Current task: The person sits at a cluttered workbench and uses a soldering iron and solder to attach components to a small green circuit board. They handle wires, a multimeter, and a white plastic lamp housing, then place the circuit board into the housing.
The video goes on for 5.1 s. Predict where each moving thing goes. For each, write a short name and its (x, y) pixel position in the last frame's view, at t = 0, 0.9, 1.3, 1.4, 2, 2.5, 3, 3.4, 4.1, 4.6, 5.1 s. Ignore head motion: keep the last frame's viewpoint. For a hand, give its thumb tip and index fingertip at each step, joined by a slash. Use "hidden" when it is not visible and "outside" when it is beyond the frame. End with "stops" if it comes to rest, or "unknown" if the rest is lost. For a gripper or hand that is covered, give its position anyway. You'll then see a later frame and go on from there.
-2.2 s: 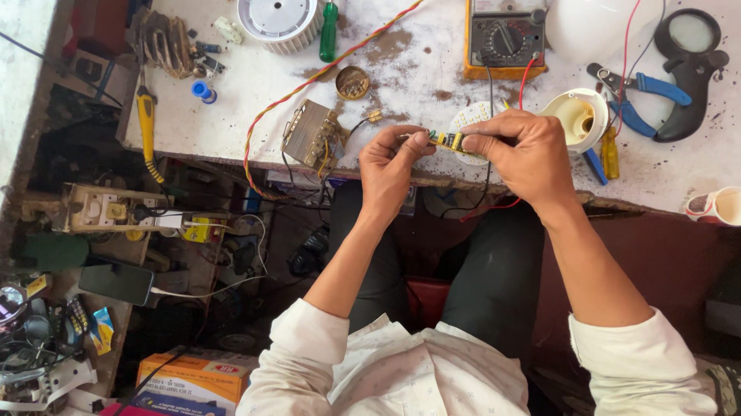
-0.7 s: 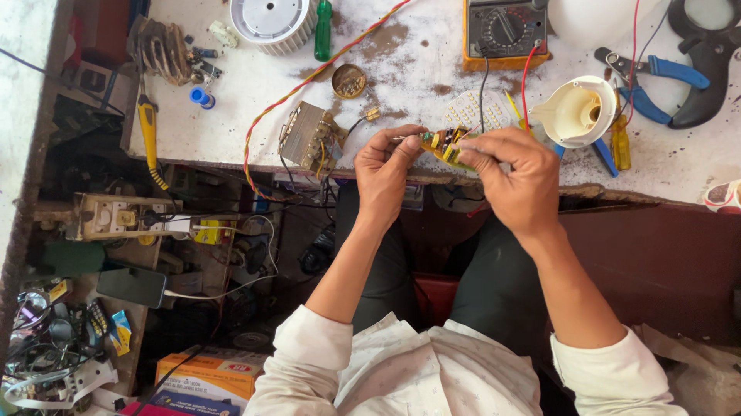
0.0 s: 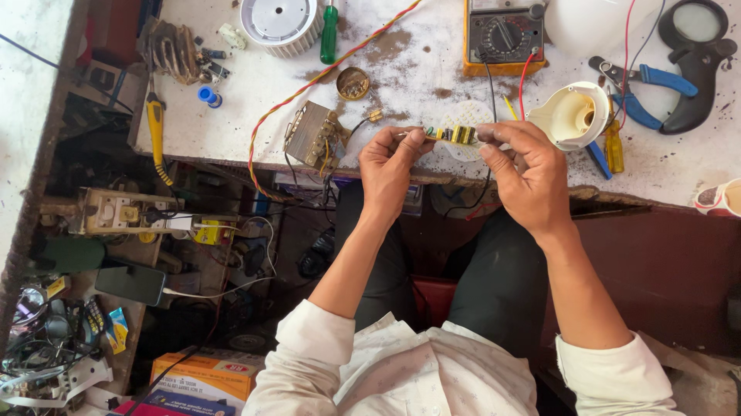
small green circuit board: (453, 135) (454, 137) (452, 137) (451, 135) (451, 133) (450, 134) (452, 132) (436, 137) (411, 144) stops
yellow soldering iron: (155, 118) (155, 118) (155, 118) (155, 118) (155, 118) (155, 118) (155, 118) (155, 118) (155, 118) (168, 164) (404, 138)
left hand: (416, 134)/(421, 134) (416, 123)/(419, 134) (414, 120)/(418, 133) (414, 120)/(418, 133) (413, 118)/(418, 131) (412, 118)/(418, 132) (414, 118)/(420, 132) (399, 130)/(402, 135) (229, 164)/(210, 164) (195, 191)/(187, 199) (297, 216)/(294, 219)
right hand: (484, 147)/(484, 132) (485, 119)/(469, 115) (484, 110)/(468, 114) (484, 109)/(468, 114) (482, 108)/(474, 96) (482, 107)/(479, 93) (483, 106)/(482, 97) (473, 133)/(481, 122) (476, 163)/(477, 153) (292, 230)/(271, 205) (398, 145)/(399, 132)

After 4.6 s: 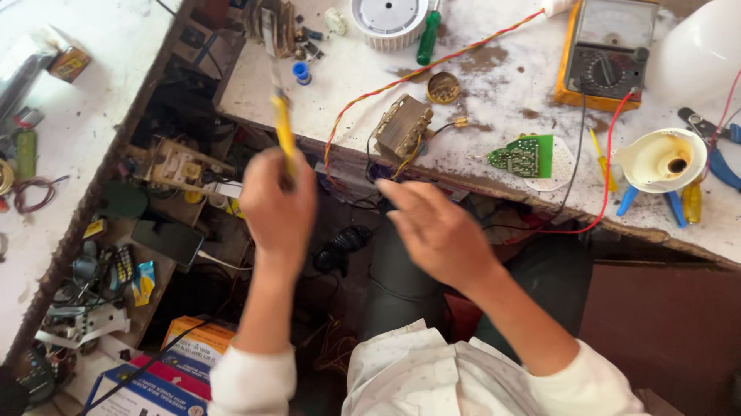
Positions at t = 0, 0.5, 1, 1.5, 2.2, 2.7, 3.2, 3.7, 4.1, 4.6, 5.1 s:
yellow soldering iron: (284, 127) (515, 154) (530, 147) (663, 245) (588, 221) (629, 208) (624, 235) (613, 226) stops
blue solder wire spool: (302, 73) (302, 73) (302, 73) (304, 81) (507, 241) (481, 192) (483, 174) stops
left hand: (300, 159)/(290, 165) (406, 203)/(400, 205) (317, 126)/(299, 100) (308, 80)/(305, 68) (518, 254)/(522, 234) (502, 187)/(497, 181) (501, 166)/(498, 159) stops
right hand: (392, 216)/(385, 186) (515, 159)/(518, 147) (540, 145)/(533, 140) (709, 253)/(672, 241) (542, 240)/(558, 231) (625, 227)/(630, 202) (636, 245)/(638, 236) (625, 235)/(623, 223) (625, 229)/(623, 217) stops

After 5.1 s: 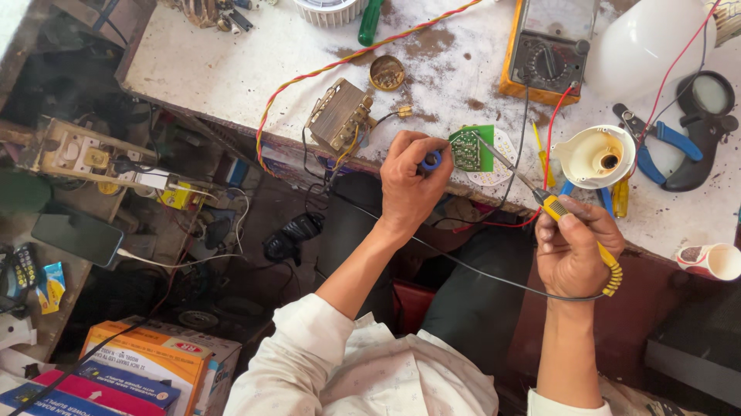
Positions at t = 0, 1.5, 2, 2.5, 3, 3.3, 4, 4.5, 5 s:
yellow soldering iron: (559, 214) (559, 212) (557, 210) (556, 211) (552, 208) (552, 208) (551, 209) (551, 210) (579, 222)
right hand: (570, 218)/(567, 209) (571, 219)/(569, 209) (567, 217)/(566, 207) (567, 218)/(564, 207) (563, 214)/(559, 203) (563, 213)/(558, 203) (563, 216)/(559, 208) (564, 215)/(559, 209) (593, 230)/(589, 220)

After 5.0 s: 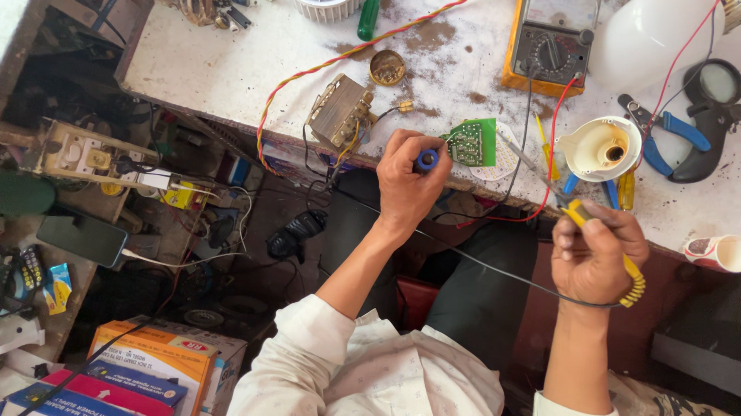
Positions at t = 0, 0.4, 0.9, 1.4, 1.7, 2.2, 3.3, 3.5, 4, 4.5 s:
yellow soldering iron: (580, 216) (574, 221) (574, 224) (574, 232) (565, 236) (559, 235) (557, 233) (558, 234) (554, 234) (558, 228)
blue solder wire spool: (427, 159) (427, 160) (426, 160) (426, 162) (433, 165) (449, 172) (433, 170) (428, 171) (435, 172) (446, 169)
left hand: (445, 148)/(439, 144) (446, 150)/(440, 144) (445, 149)/(440, 144) (445, 152)/(440, 147) (452, 156)/(448, 151) (467, 164)/(463, 159) (450, 163)/(446, 157) (445, 162)/(439, 158) (453, 164)/(447, 158) (460, 163)/(456, 156)
right hand: (593, 224)/(590, 214) (588, 230)/(584, 220) (588, 233)/(583, 223) (586, 240)/(584, 233) (575, 245)/(573, 235) (569, 244)/(568, 234) (567, 241)/(567, 232) (567, 242)/(567, 234) (563, 241)/(562, 232) (567, 234)/(566, 226)

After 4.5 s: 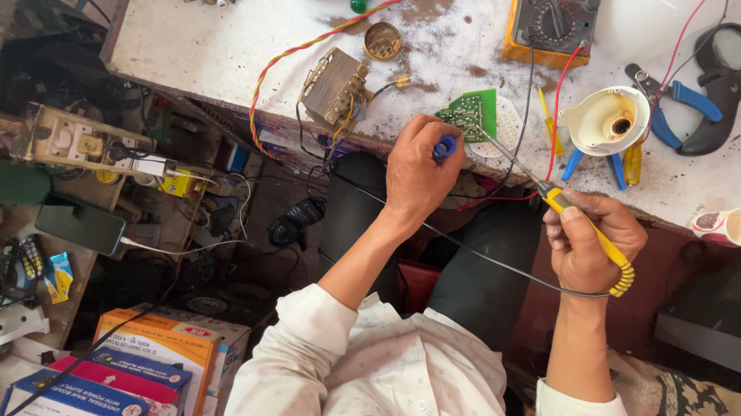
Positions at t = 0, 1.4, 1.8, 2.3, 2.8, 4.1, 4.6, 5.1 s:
yellow soldering iron: (562, 206) (566, 197) (567, 197) (567, 197) (570, 205) (561, 207) (546, 207) (527, 211)
left hand: (459, 140)/(455, 132) (463, 134)/(456, 128) (463, 133)/(457, 127) (465, 134)/(458, 128) (468, 135)/(462, 128) (451, 133)/(446, 120) (464, 133)/(456, 120) (467, 132)/(456, 123)
right hand: (571, 212)/(570, 203) (577, 203)/(575, 194) (580, 201)/(576, 194) (579, 201)/(576, 195) (581, 210)/(580, 203) (569, 212)/(570, 206) (552, 211)/(554, 203) (528, 216)/(536, 203)

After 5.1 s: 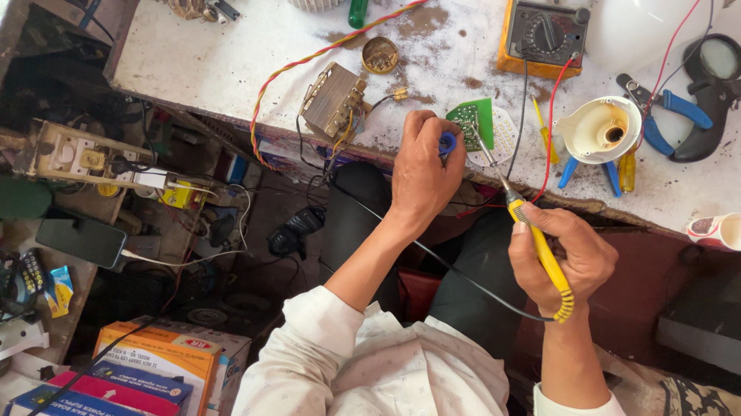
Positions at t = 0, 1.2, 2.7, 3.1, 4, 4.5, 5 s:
yellow soldering iron: (523, 216) (546, 227) (503, 241) (500, 242) (512, 243) (527, 218) (539, 216)
blue solder wire spool: (446, 143) (431, 150) (448, 156) (448, 156) (440, 160) (468, 224) (458, 232)
left hand: (462, 139)/(452, 131) (446, 147)/(441, 139) (462, 154)/(452, 144) (462, 155)/(452, 144) (457, 157)/(449, 149) (487, 228)/(482, 217) (472, 243)/(487, 232)
right hand: (524, 222)/(532, 208) (549, 234)/(555, 222) (502, 242)/(507, 230) (499, 243)/(505, 230) (510, 246)/(516, 234) (498, 231)/(507, 219) (501, 230)/(513, 224)

